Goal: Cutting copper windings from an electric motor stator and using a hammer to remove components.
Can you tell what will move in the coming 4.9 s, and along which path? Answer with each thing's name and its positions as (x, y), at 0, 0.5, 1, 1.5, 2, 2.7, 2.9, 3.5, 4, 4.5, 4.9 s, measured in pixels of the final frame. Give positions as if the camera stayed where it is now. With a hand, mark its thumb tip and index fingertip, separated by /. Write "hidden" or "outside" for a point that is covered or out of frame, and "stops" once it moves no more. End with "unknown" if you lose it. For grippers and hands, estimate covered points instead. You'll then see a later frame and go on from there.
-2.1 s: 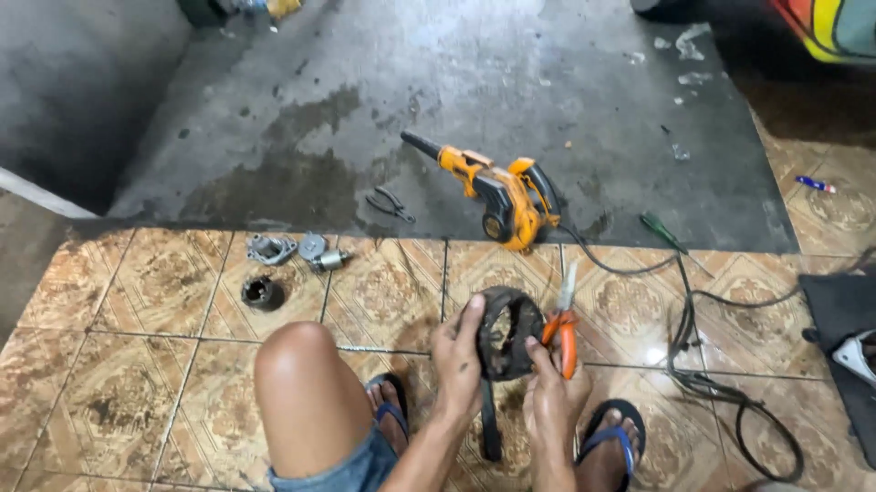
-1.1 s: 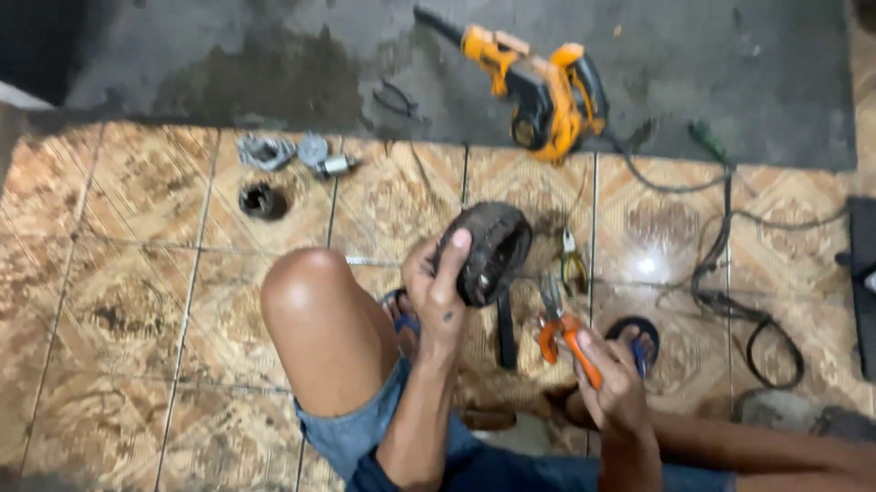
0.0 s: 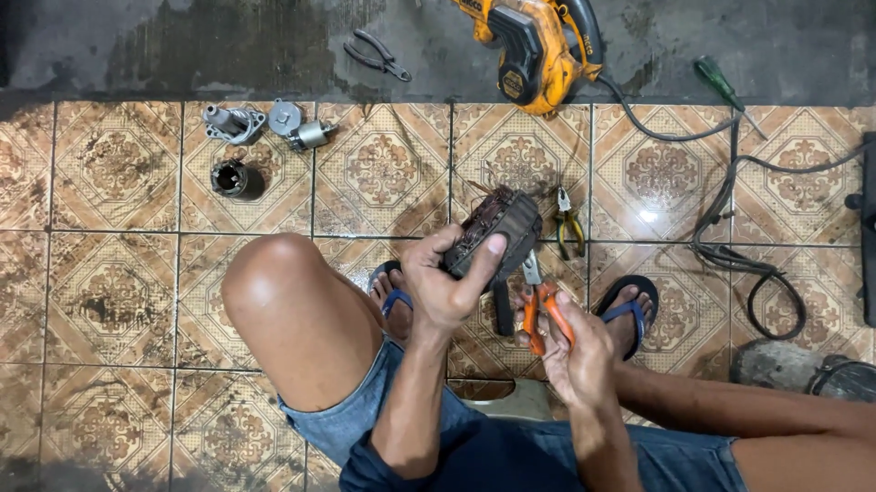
dark ring-shaped motor stator: (494, 236) (501, 238) (505, 237) (523, 246) (524, 236) (519, 238) (526, 239) (525, 244) (501, 238) (506, 244) (507, 245)
orange-handled needle-nose pliers: (541, 297) (533, 302) (519, 300) (527, 307) (542, 276) (538, 291) (545, 280) (604, 279) (553, 293) stops
left hand: (489, 241)/(464, 276) (492, 235)/(466, 279) (492, 230)/(485, 261) (521, 259)/(499, 277) (499, 231)/(499, 258) (507, 240)/(499, 265) (512, 242)/(505, 265) (489, 218)/(505, 245) (457, 225)/(470, 242) (458, 233)/(476, 249) (458, 231)/(477, 248)
right hand: (563, 299)/(532, 292) (550, 304)/(524, 294) (534, 292)/(514, 297) (549, 298)/(519, 295) (541, 293)/(527, 280) (556, 288)/(528, 297) (551, 295)/(521, 297) (589, 295)/(579, 286) (579, 302)/(559, 316) (577, 303)/(580, 341) (581, 302)/(581, 333)

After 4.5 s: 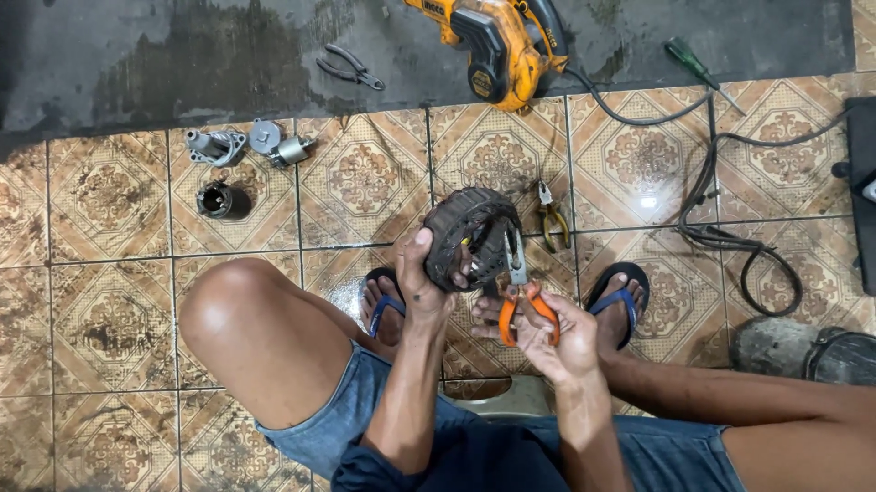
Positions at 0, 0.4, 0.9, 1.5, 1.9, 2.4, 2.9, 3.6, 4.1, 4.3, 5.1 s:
right hand: (548, 293)/(553, 330) (552, 291)/(553, 322) (551, 290)/(552, 318) (537, 289)/(522, 309) (543, 291)/(532, 316) (544, 288)/(528, 305) (542, 290)/(530, 308) (547, 293)/(530, 302) (541, 290)/(530, 311) (538, 292)/(528, 314) (536, 286)/(535, 326)

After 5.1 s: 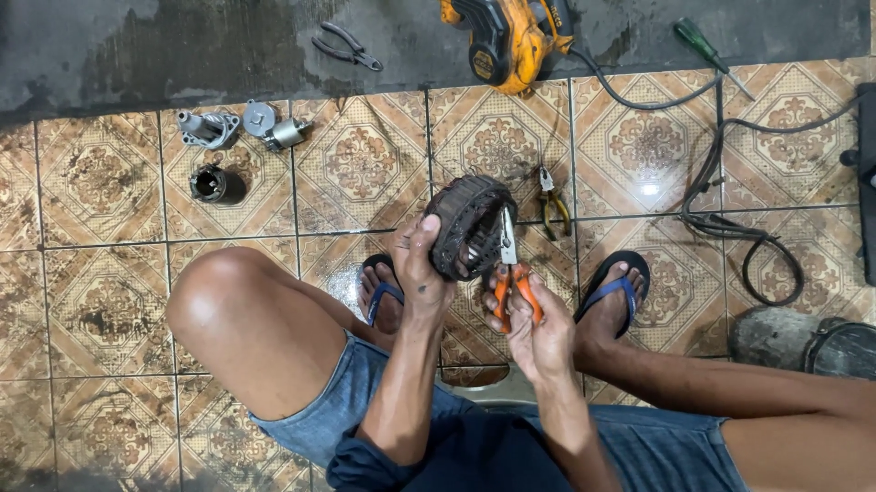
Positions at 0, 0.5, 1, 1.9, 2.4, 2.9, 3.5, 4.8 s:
dark ring-shaped motor stator: (469, 227) (470, 226) (434, 215) (441, 221) (472, 242) (490, 255) (531, 275) (535, 263)
orange-handled needle-nose pliers: (512, 272) (515, 272) (517, 284) (514, 260) (566, 259) (568, 265) (603, 254) (677, 269)
left hand: (430, 218)/(442, 234) (425, 216)/(438, 230) (384, 202)/(406, 225) (388, 199)/(404, 224) (406, 208)/(436, 251) (422, 214)/(452, 266) (514, 282)/(521, 256) (455, 250)/(506, 245)
right hand: (534, 275)/(533, 315) (537, 273)/(526, 308) (541, 289)/(525, 329) (541, 265)/(536, 309) (544, 270)/(540, 273) (584, 278)/(566, 312) (593, 277)/(570, 254) (606, 308)/(637, 284)

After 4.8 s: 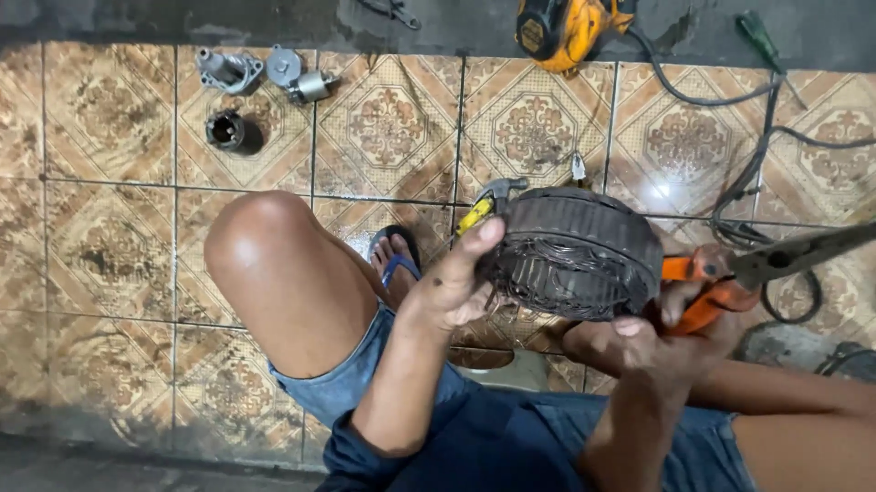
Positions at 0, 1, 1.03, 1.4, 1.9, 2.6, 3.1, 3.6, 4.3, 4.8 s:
dark ring-shaped motor stator: (575, 254) (527, 213) (527, 213) (532, 222) (536, 226) (512, 222) (502, 219) (510, 242) (533, 366) (540, 407)
orange-handled needle-nose pliers: (725, 277) (575, 324) (575, 325) (581, 335) (578, 347) (593, 359) (629, 351) (640, 348) (789, 351) (692, 369)
left hand: (499, 230)/(549, 232) (458, 227)/(506, 206) (460, 226)/(507, 210) (438, 226)/(506, 198) (435, 228)/(509, 199) (407, 240)/(483, 206) (402, 244)/(490, 158) (413, 256)/(498, 153) (430, 411)/(490, 208) (427, 455)/(489, 245)
right hand: (640, 309)/(678, 289) (579, 339)/(563, 324) (578, 339)/(560, 329) (603, 346)/(569, 370) (610, 352)/(594, 397) (603, 370)/(577, 355) (657, 364)/(631, 360) (668, 360)/(650, 367) (804, 395)/(811, 311) (707, 408)/(731, 387)

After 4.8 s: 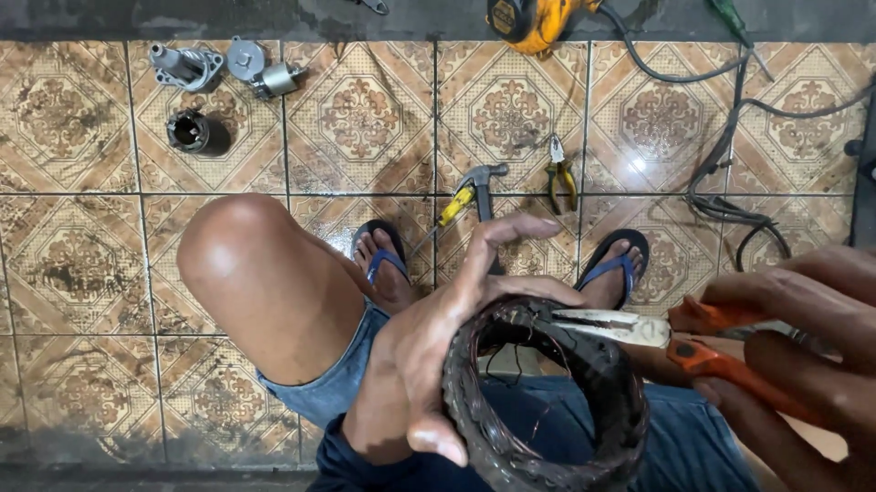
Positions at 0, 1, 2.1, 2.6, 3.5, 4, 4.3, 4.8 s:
dark ring-shaped motor stator: (545, 396) (541, 391) (524, 355) (550, 376) (585, 302) (585, 311) (578, 333) (575, 312)
orange-handled needle-nose pliers: (684, 342) (662, 349) (775, 382) (693, 324) (635, 302) (633, 293) (631, 282) (625, 290)
left hand: (432, 452)/(482, 235) (471, 464)/(473, 221) (452, 428)/(461, 206) (516, 334)/(557, 214) (572, 393)/(511, 211) (565, 403)/(521, 221) (530, 418)/(510, 213) (540, 408)/(481, 196)
right hand: (700, 378)/(721, 356) (666, 380)/(705, 377) (801, 343)/(791, 354) (717, 356)/(736, 393) (636, 330)/(650, 312) (644, 324)/(683, 323) (657, 322)/(660, 291) (639, 319)/(650, 306)

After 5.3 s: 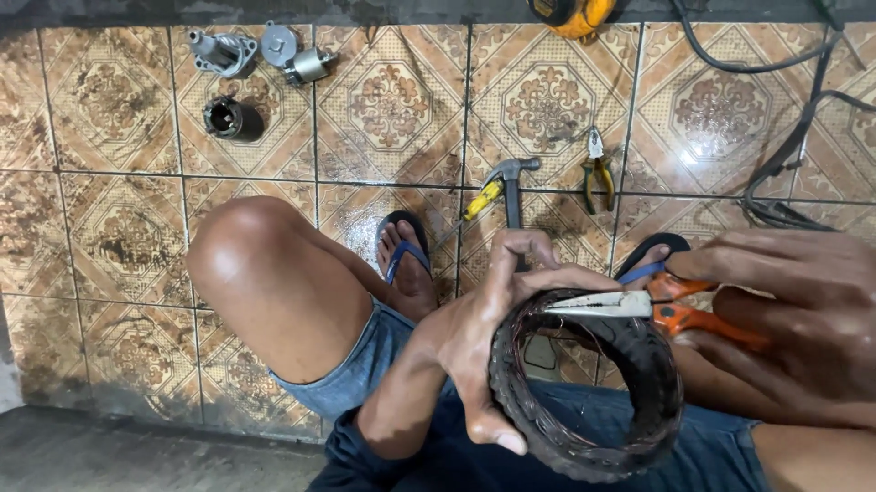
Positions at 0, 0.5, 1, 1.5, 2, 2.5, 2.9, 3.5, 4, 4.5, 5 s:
dark ring-shaped motor stator: (586, 385) (568, 383) (571, 382) (581, 389) (588, 375) (585, 348) (577, 369) (563, 374) (555, 381) (558, 380) (592, 353)
orange-handled needle-nose pliers: (661, 306) (700, 326) (716, 317) (734, 306) (669, 330) (652, 324) (673, 323) (749, 277) (739, 279) (696, 338) (666, 339)
left hand: (514, 445)/(515, 242) (479, 431)/(517, 230) (501, 427)/(543, 226) (501, 447)/(523, 243) (531, 442)/(569, 234) (550, 417)/(533, 211) (512, 423)/(521, 221) (499, 226)/(539, 255) (509, 238)/(555, 262) (478, 394)/(540, 234) (536, 426)/(520, 225)
right hand: (688, 344)/(695, 310) (725, 361)/(754, 349) unknown

